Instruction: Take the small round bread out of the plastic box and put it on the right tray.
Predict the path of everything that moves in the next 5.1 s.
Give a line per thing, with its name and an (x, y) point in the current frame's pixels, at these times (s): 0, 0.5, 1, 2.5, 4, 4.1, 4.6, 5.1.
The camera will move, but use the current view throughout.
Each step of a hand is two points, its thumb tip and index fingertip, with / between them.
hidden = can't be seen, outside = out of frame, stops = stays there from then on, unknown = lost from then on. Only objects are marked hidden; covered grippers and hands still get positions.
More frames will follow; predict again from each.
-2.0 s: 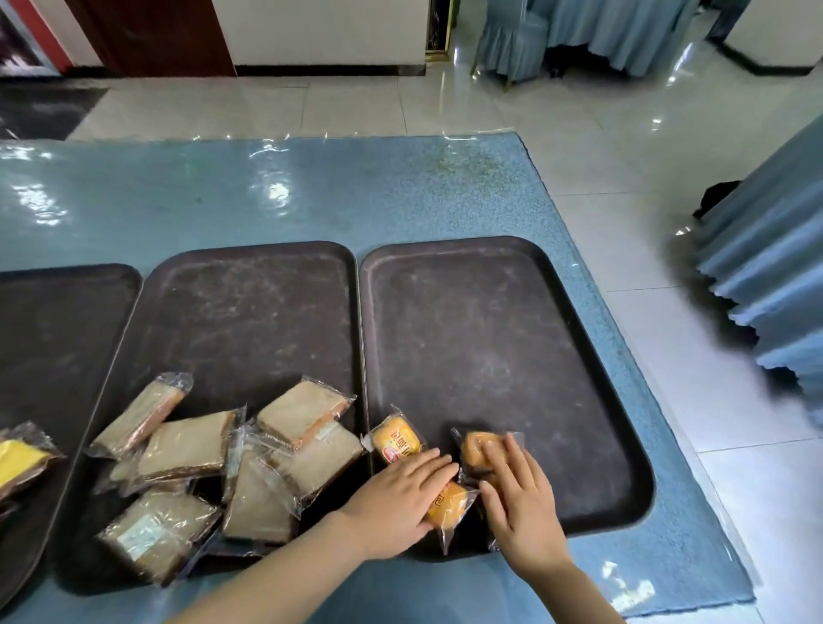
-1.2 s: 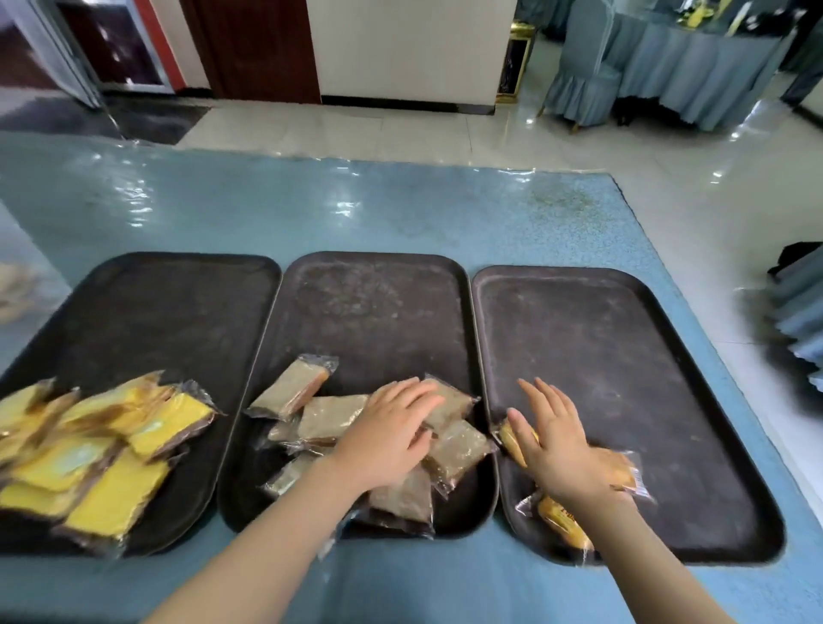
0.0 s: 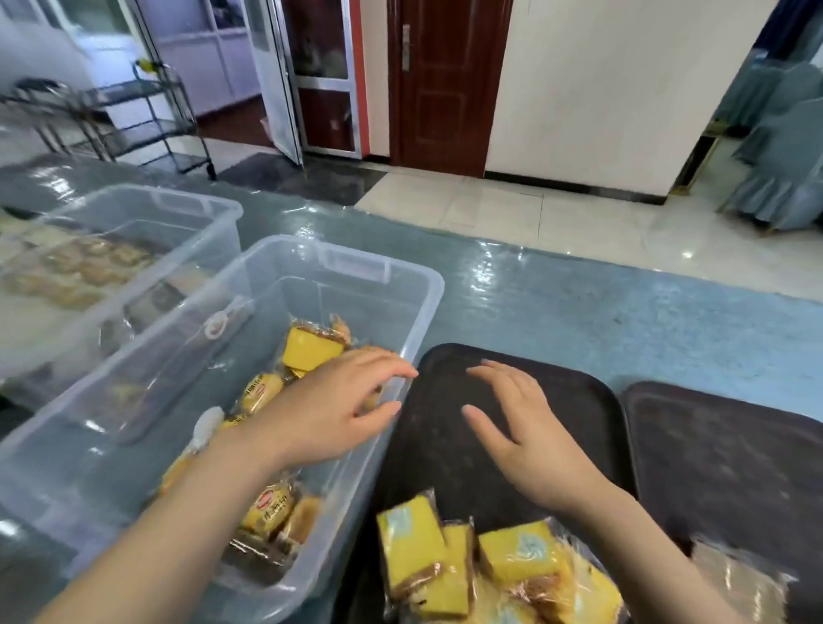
pair of small wrapped buns: (201, 488) (201, 488) (201, 488) (189, 498) (398, 399) (457, 421) (627, 511) outside
pair of small wrapped buns: (267, 507) (267, 507) (267, 507) (243, 501) (556, 483) (690, 538) outside outside
left hand: (403, 398)/(419, 369) (238, 404)/(261, 386) (211, 483)/(237, 452) (194, 500)/(234, 461) (402, 442)/(385, 379) (464, 471)/(439, 403) (667, 562)/(629, 476) outside
right hand: (466, 407)/(465, 364) (278, 402)/(295, 362) (283, 480)/(307, 477) (225, 510)/(283, 488) (541, 459)/(569, 466) (680, 508)/(677, 506) outside outside

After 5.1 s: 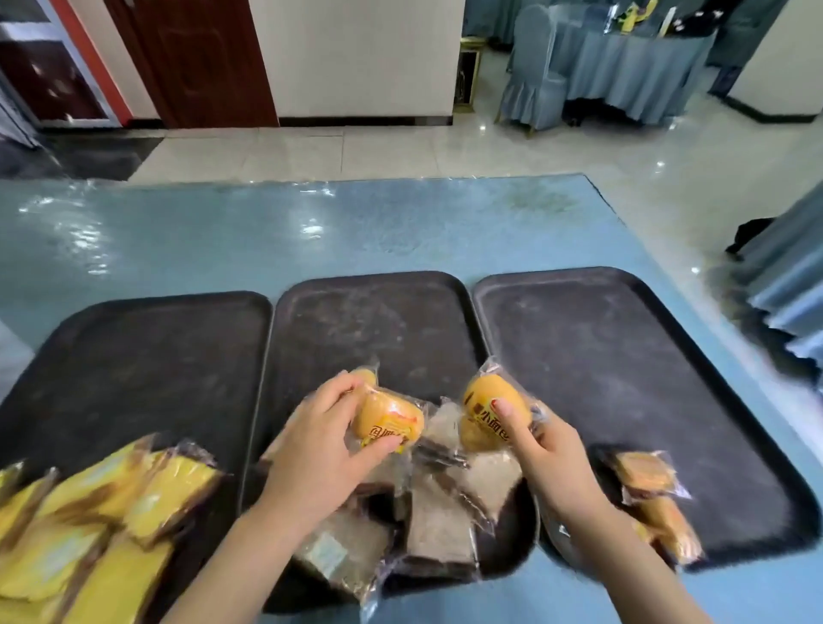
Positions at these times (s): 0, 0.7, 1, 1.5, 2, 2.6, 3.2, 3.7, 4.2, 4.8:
pair of small wrapped buns: (383, 413) (623, 458) (619, 458) (608, 449) (608, 449) hidden hidden hidden hidden hidden
pair of small wrapped buns: (491, 409) (722, 482) (714, 485) (731, 506) stops
left hand: (399, 435)/(380, 383) (664, 481)/(641, 419) (652, 475)/(653, 425) (556, 433)/(546, 382) (117, 462)/(124, 398) outside outside outside outside outside
right hand: (501, 401)/(511, 442) (724, 488)/(725, 466) (738, 504)/(707, 471) (632, 424)/(629, 376) (233, 444)/(276, 376) outside/(14, 328) outside outside outside outside

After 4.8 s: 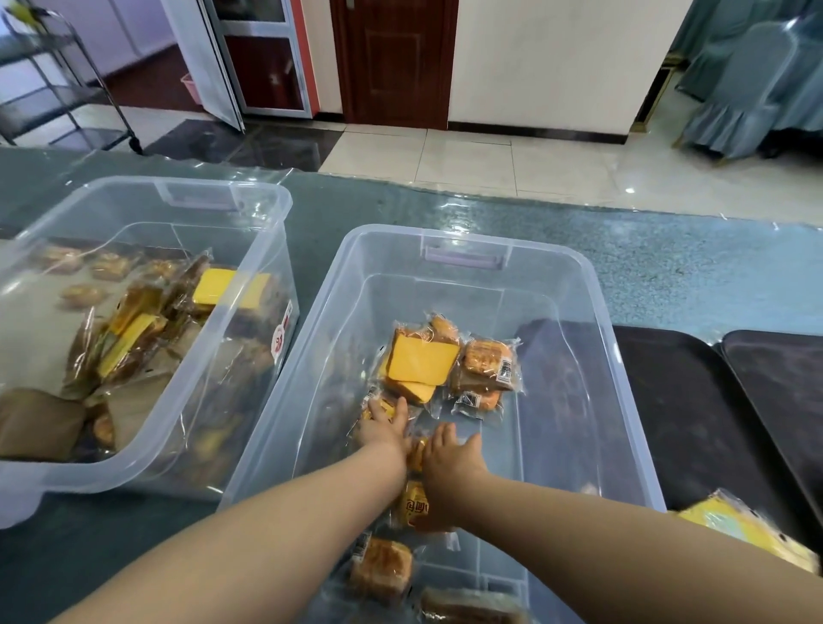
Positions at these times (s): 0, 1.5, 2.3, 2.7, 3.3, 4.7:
pair of small wrapped buns: (379, 418) (421, 402) (721, 348) (790, 402) outside outside
pair of small wrapped buns: (417, 481) (501, 379) outside outside outside outside
left hand: (369, 451)/(417, 422) (437, 424)/(428, 384) (813, 407)/(784, 341) outside outside outside
right hand: (416, 518)/(421, 436) (502, 396)/(514, 343) outside outside outside outside

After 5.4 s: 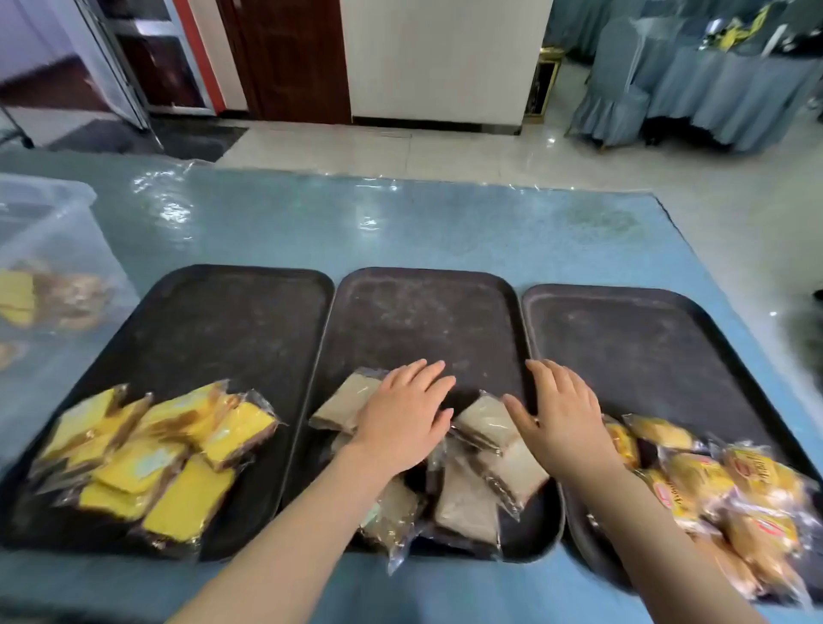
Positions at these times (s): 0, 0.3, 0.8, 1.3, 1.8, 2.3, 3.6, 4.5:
pair of golden wrapped buns: (75, 301) (75, 301) (75, 301) (75, 301) (75, 301) (69, 310) (65, 344) (74, 354)
left hand: (450, 404)/(451, 372) (229, 414)/(250, 385) (33, 325)/(61, 297) outside outside outside outside outside
right hand: (507, 396)/(532, 365) (302, 403)/(336, 368) (107, 337)/(142, 297) outside outside outside/(30, 265) outside/(43, 333) outside/(53, 320)

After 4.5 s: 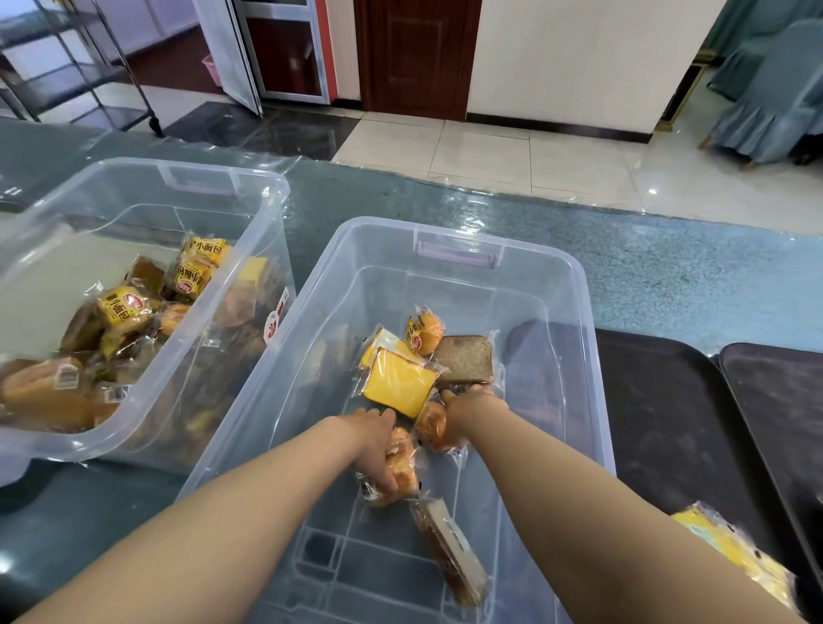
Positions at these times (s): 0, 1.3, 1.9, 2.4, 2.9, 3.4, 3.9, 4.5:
pair of golden wrapped buns: (396, 466) (410, 393) outside outside outside outside outside outside
pair of golden wrapped buns: (437, 422) (488, 348) outside outside outside outside outside outside
left hand: (396, 487)/(390, 423) (395, 422)/(405, 355) (760, 492)/(773, 403) outside outside outside outside outside
right hand: (431, 450)/(441, 389) (482, 382)/(489, 335) outside outside outside outside outside outside

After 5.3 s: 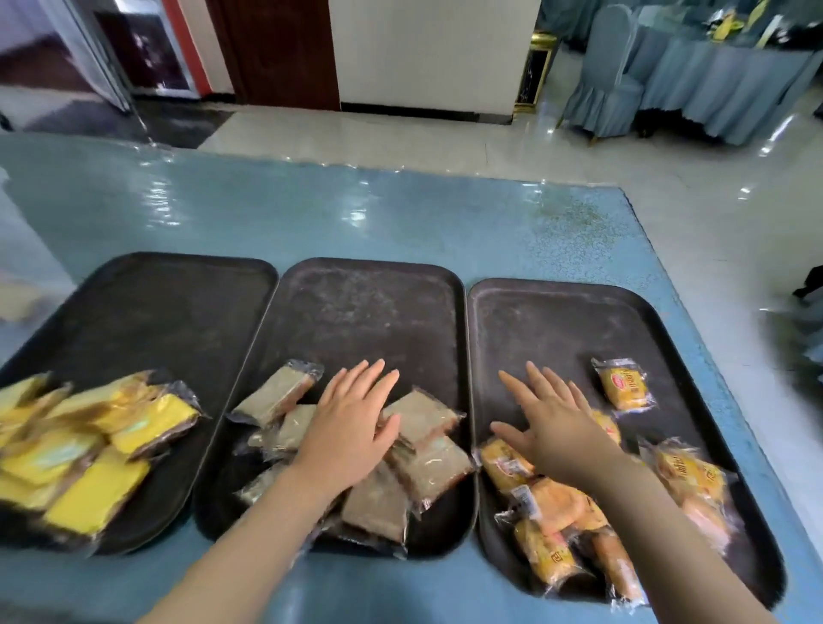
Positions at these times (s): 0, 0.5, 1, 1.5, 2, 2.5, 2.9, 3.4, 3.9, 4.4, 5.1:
left hand: (395, 410)/(395, 369) (39, 386)/(72, 354) outside outside outside outside outside outside outside outside outside
right hand: (492, 417)/(502, 364) (165, 364)/(204, 314) (38, 311)/(82, 271) outside outside outside outside outside outside/(5, 279) outside/(13, 279) outside

